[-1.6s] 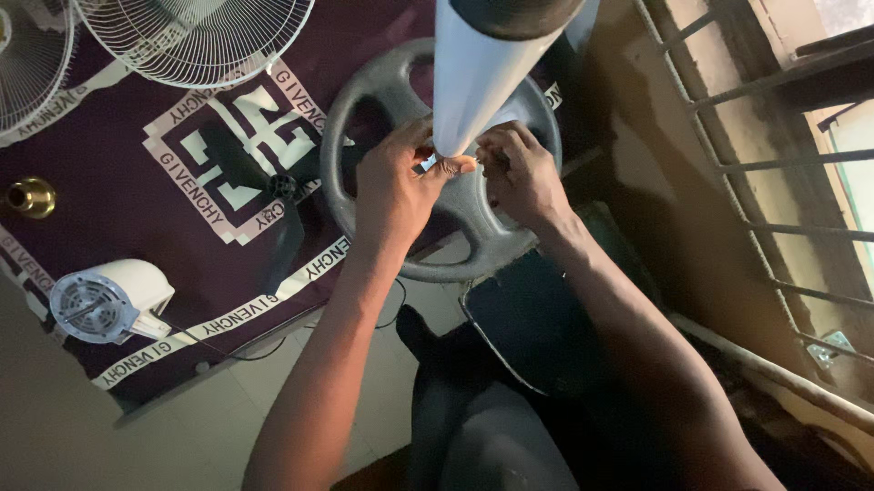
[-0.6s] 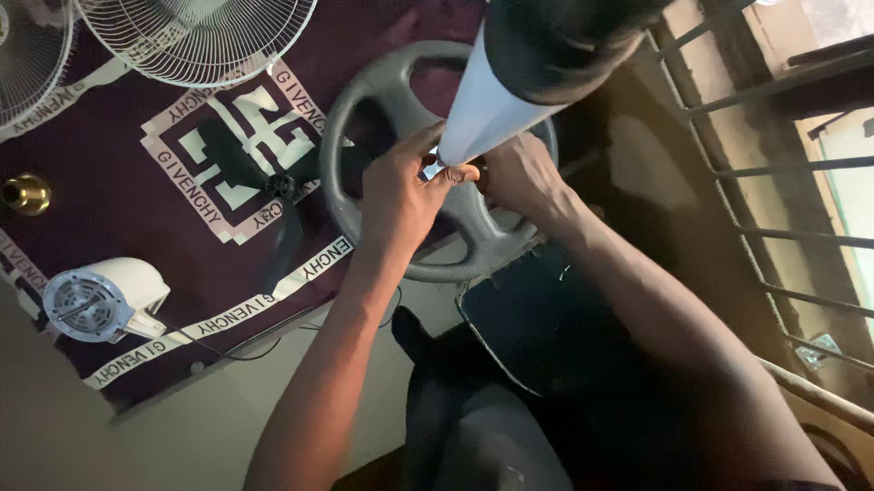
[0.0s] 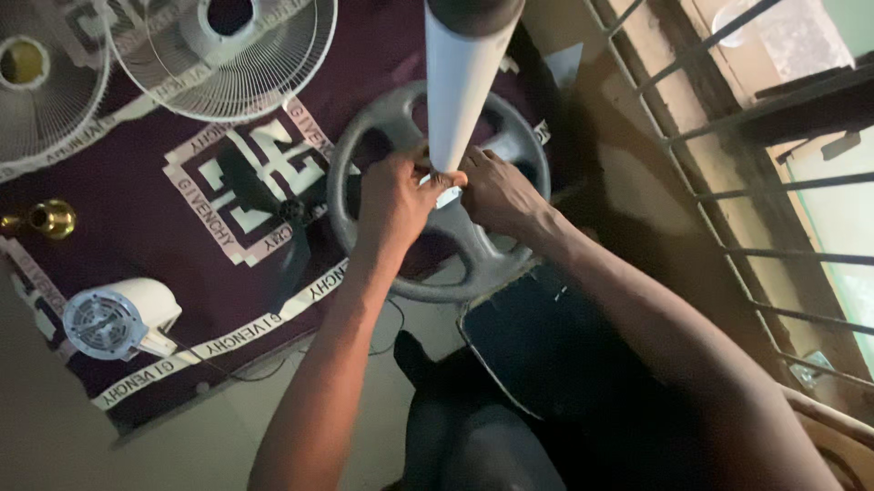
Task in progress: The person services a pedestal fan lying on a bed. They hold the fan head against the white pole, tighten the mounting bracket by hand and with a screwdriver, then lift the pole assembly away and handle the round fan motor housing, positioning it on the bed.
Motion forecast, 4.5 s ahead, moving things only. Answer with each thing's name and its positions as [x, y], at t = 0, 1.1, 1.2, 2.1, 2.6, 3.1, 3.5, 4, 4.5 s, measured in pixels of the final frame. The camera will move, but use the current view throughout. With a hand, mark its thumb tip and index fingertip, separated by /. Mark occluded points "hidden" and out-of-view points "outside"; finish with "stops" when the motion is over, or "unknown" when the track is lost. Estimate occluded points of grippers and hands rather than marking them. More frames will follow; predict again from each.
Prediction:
white and black fan pole: [464, 75] [475, 66] [475, 69] [476, 71] [481, 71] [483, 66] [487, 65] [489, 72] [490, 78]
right hand: [461, 183]/[451, 158] [481, 189]/[457, 150] [474, 183]/[476, 138] [466, 182]/[440, 151] [471, 187]/[466, 147] [476, 179]/[457, 149] [467, 179]/[451, 151] [474, 188]/[453, 154] [464, 180]/[452, 157]

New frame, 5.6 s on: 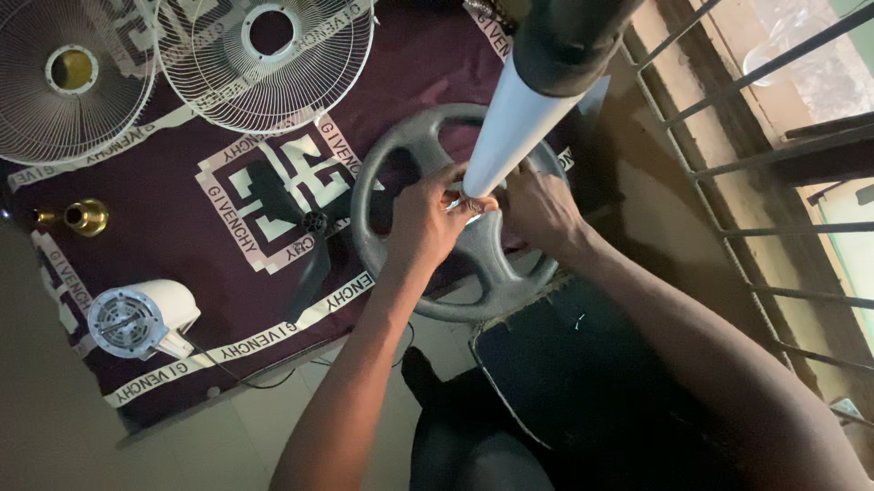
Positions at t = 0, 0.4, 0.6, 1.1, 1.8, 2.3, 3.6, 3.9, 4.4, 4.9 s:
white and black fan pole: [526, 112] [528, 114] [530, 107] [521, 129] [522, 139] [536, 131] [539, 105] outside [501, 50] [505, 57]
round gray fan base: [462, 213] [462, 213] [462, 213] [462, 213] [462, 213] [457, 213] [452, 217] [457, 230] [452, 212] [452, 208]
left hand: [497, 202]/[482, 167] [497, 204]/[479, 169] [493, 203]/[475, 165] [493, 200]/[481, 164] [498, 200]/[475, 168] [491, 195]/[487, 173] [471, 195]/[474, 181] [487, 190]/[482, 192] [466, 190]/[475, 183] [470, 190]/[480, 184]
right hand: [504, 209]/[494, 188] [503, 225]/[489, 179] [501, 219]/[479, 183] [496, 207]/[486, 187] [506, 226]/[503, 208] [506, 203]/[501, 185] [501, 198]/[494, 173] [507, 206]/[496, 185] [466, 174]/[455, 153] [478, 176]/[466, 156]

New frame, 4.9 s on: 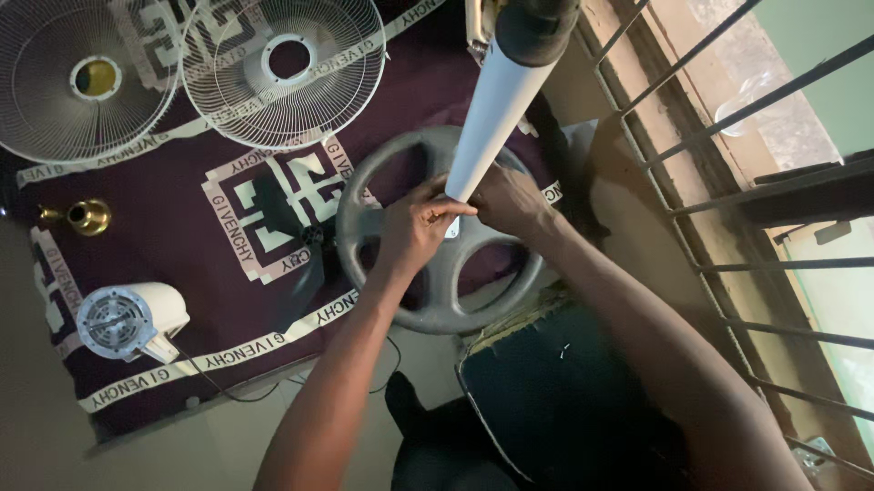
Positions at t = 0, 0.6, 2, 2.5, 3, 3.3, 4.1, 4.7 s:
white and black fan pole: [501, 95] [490, 111] [494, 121] [498, 124] [489, 131] stops
screwdriver: hidden hidden hidden hidden hidden hidden [504, 189] [445, 181]
right hand: [472, 201]/[462, 182] [486, 194]/[463, 174] [482, 192]/[472, 175] [481, 189]/[468, 176] [481, 195]/[463, 181] [484, 189]/[470, 175] [514, 196]/[511, 175] [456, 211]/[454, 183]

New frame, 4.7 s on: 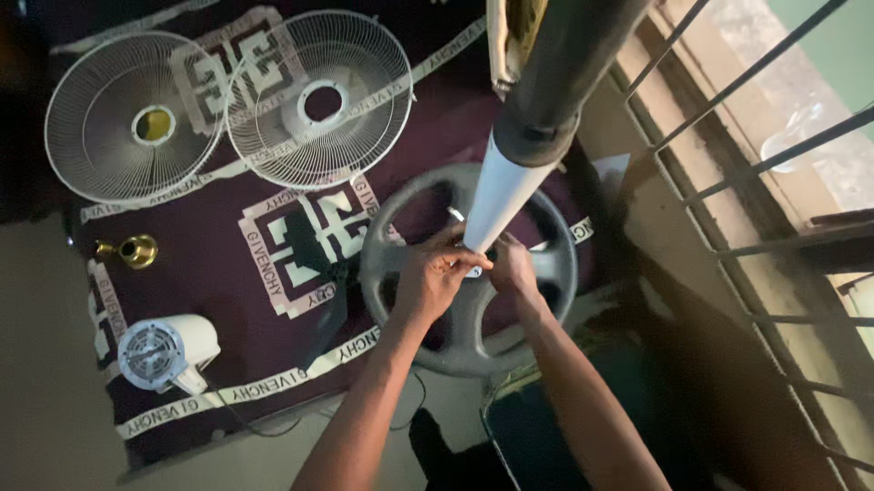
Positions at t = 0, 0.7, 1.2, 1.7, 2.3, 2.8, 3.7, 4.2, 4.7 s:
white and black fan pole: [509, 180] [526, 200] [591, 173] [602, 207] [589, 227] [589, 225] [593, 226] [579, 231] [531, 222]
screwdriver: [467, 222] hidden hidden [475, 246] [477, 242] [472, 248] [476, 245] [579, 287] [605, 408]
left hand: [480, 264]/[489, 261] [479, 270]/[485, 267] [497, 272]/[507, 269] [509, 280]/[515, 277] [509, 286]/[510, 283] [511, 286]/[512, 283] [512, 285]/[518, 271] [510, 288]/[513, 290] [504, 295]/[518, 290]
right hand: [478, 253]/[477, 224] [470, 264]/[471, 256] [495, 264]/[491, 251] [491, 258]/[500, 261] [493, 272]/[492, 267] [504, 265]/[501, 257] [494, 273]/[488, 257] [560, 290]/[566, 284] [588, 408]/[593, 408]

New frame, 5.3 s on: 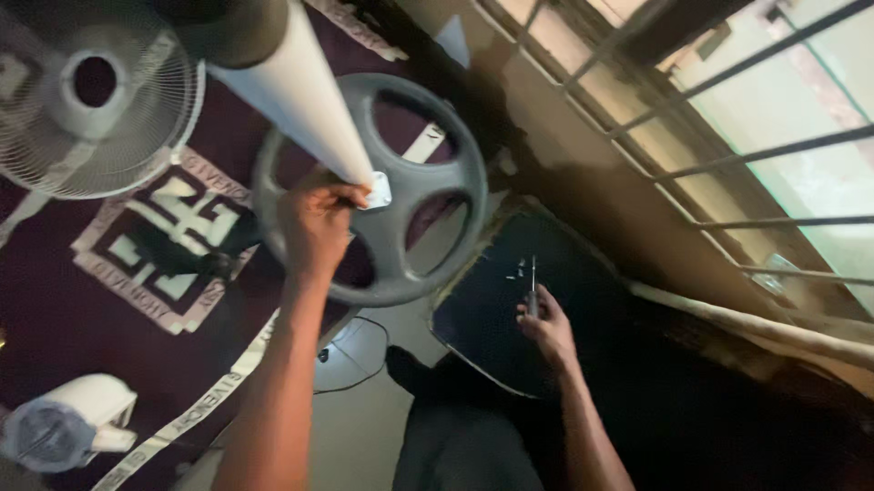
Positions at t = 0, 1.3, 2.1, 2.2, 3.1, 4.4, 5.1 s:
white and black fan pole: [294, 85] [399, 65] [428, 50] [431, 49] [453, 89] [448, 104] [462, 121]
screwdriver: [533, 292] [395, 200] [393, 191] [394, 190] hidden hidden hidden
left hand: [357, 196]/[364, 197] [364, 187]/[365, 186] [357, 191]/[360, 180] [360, 187]/[363, 166] [366, 178]/[343, 154] [368, 180]/[350, 144] [350, 188]/[329, 134]
right hand: [520, 314]/[539, 280] [412, 209]/[406, 192] [391, 198]/[392, 175] [390, 201]/[392, 175] [376, 200]/[351, 178] [392, 192]/[377, 176] [396, 203]/[388, 185]

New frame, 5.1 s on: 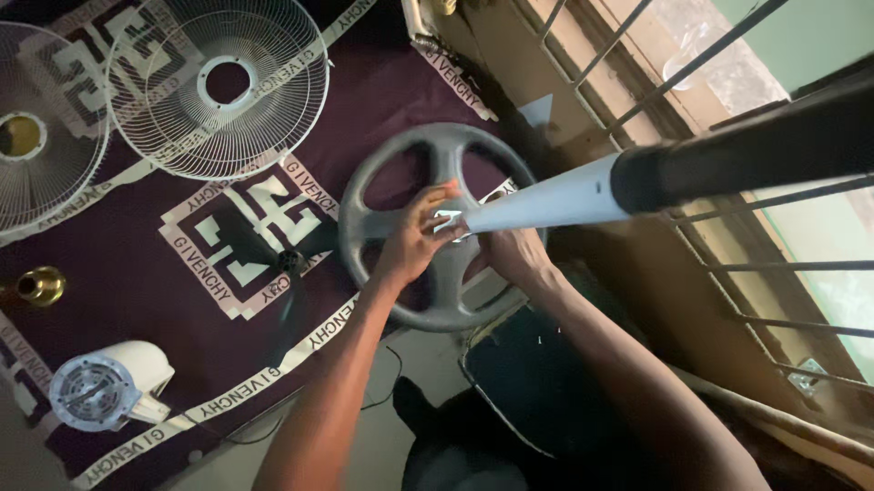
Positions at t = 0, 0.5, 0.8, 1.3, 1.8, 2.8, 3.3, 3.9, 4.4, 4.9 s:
white and black fan pole: [580, 195] [591, 167] [561, 113] [530, 118] [524, 125] [526, 126] [539, 129] [532, 134] [525, 136] [552, 128]
left hand: [468, 228]/[460, 181] [549, 294]/[540, 220] [483, 221]/[522, 195] [439, 207]/[505, 216] [446, 215]/[504, 217] [454, 219]/[505, 216] [460, 221]/[508, 217] [458, 220]/[501, 214] [453, 224]/[496, 216] [460, 215]/[508, 213]
right hand: [484, 247]/[483, 230] [473, 258]/[483, 227] [484, 241]/[477, 207] [479, 242]/[481, 221] [484, 261]/[493, 232] [492, 237]/[482, 205] [487, 229]/[481, 212] [482, 232]/[487, 210] [482, 239]/[475, 212] [482, 232]/[481, 204]

